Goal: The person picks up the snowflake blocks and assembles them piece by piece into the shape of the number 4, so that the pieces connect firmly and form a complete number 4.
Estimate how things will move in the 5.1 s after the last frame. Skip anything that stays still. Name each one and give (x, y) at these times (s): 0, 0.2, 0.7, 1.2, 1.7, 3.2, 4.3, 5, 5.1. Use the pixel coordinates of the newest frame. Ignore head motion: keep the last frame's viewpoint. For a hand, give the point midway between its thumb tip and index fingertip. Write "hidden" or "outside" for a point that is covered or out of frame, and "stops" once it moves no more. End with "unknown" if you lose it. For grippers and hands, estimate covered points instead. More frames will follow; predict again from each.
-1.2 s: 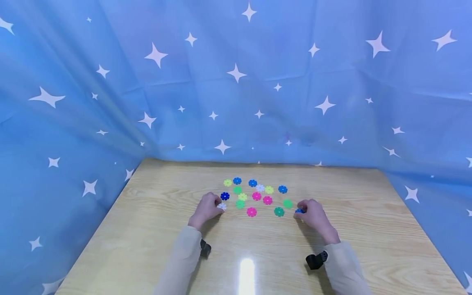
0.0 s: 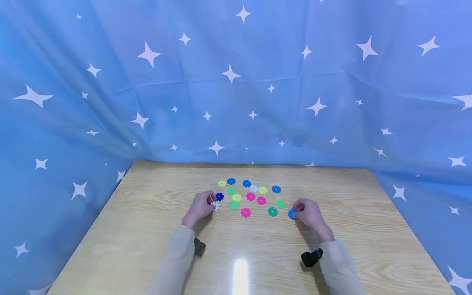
white snowflake block: (215, 206) (215, 205) (223, 200) (232, 197) (239, 193) (243, 190) (245, 191) (240, 190) (240, 190)
blue snowflake block: (293, 214) (292, 214) (282, 210) (267, 202) (254, 196) (250, 192) (251, 192) (247, 192) (247, 192)
left hand: (219, 205) (220, 203) (227, 199) (237, 196) (243, 193) (247, 190) (249, 191) (245, 190) (245, 190)
right hand: (299, 213) (300, 212) (290, 207) (275, 201) (264, 195) (259, 191) (261, 190) (275, 203) (275, 205)

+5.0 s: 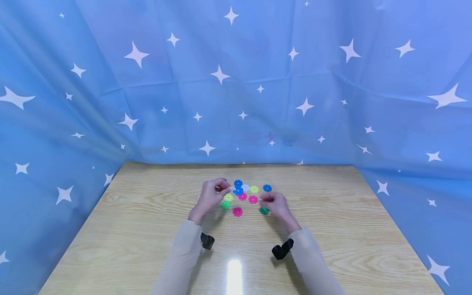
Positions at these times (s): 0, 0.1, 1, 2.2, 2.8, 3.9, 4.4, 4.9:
dark green snowflake block: (264, 211) (264, 211) (264, 208) (260, 200) (251, 190) (247, 188) stops
right hand: (266, 202) (267, 204) (270, 211) (267, 199) (260, 189) (256, 188) stops

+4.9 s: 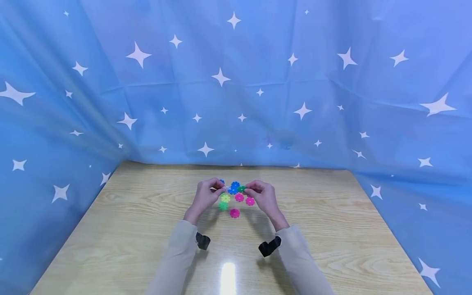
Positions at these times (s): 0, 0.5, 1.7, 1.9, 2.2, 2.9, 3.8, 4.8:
light green snowflake block: hidden hidden (270, 205) (270, 205) (269, 203) (270, 203) (263, 199) (249, 190)
right hand: (250, 189) (249, 189) (270, 193) (274, 197) (275, 202) (277, 206) (271, 198) (258, 188)

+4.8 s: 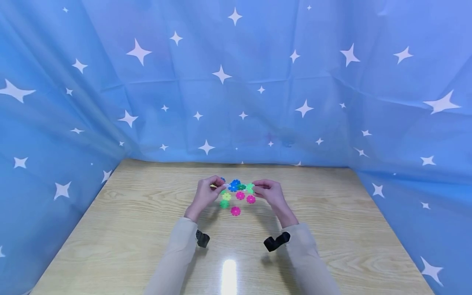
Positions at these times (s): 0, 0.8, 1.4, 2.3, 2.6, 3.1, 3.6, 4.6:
light green snowflake block: (250, 188) (249, 189) (248, 190) (248, 189) (248, 191) (249, 192) (248, 193) (240, 189)
right hand: (259, 186) (258, 187) (257, 187) (256, 185) (256, 189) (257, 191) (255, 189) (247, 186)

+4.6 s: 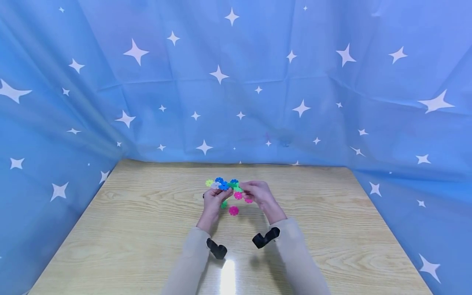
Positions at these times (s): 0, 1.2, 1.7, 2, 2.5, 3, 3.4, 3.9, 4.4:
white snowflake block: (216, 186) (206, 182) stops
blue snowflake block: (224, 186) (214, 183) stops
dark green snowflake block: (232, 185) (222, 181) stops
light green snowflake block: (238, 188) (230, 182) stops
blue snowflake block: hidden (262, 187) (263, 186) (264, 187) (258, 188) (250, 183) (243, 181) stops
left hand: (236, 189) (227, 185) stops
right hand: (245, 185) (269, 186) (270, 189) (270, 188) (266, 186) (258, 183) (252, 181) stops

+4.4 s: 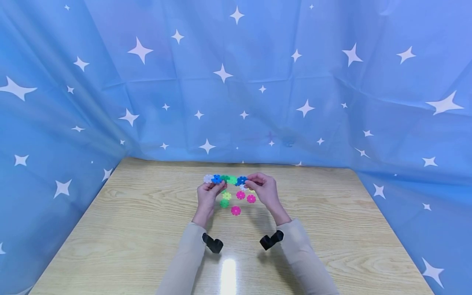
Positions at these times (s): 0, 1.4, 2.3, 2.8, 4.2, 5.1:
pink snowflake block: (251, 198) (251, 198) (251, 198) (249, 198) (244, 180) (243, 181)
right hand: (252, 181) (248, 181) (256, 194) (256, 199) (254, 179) (252, 180)

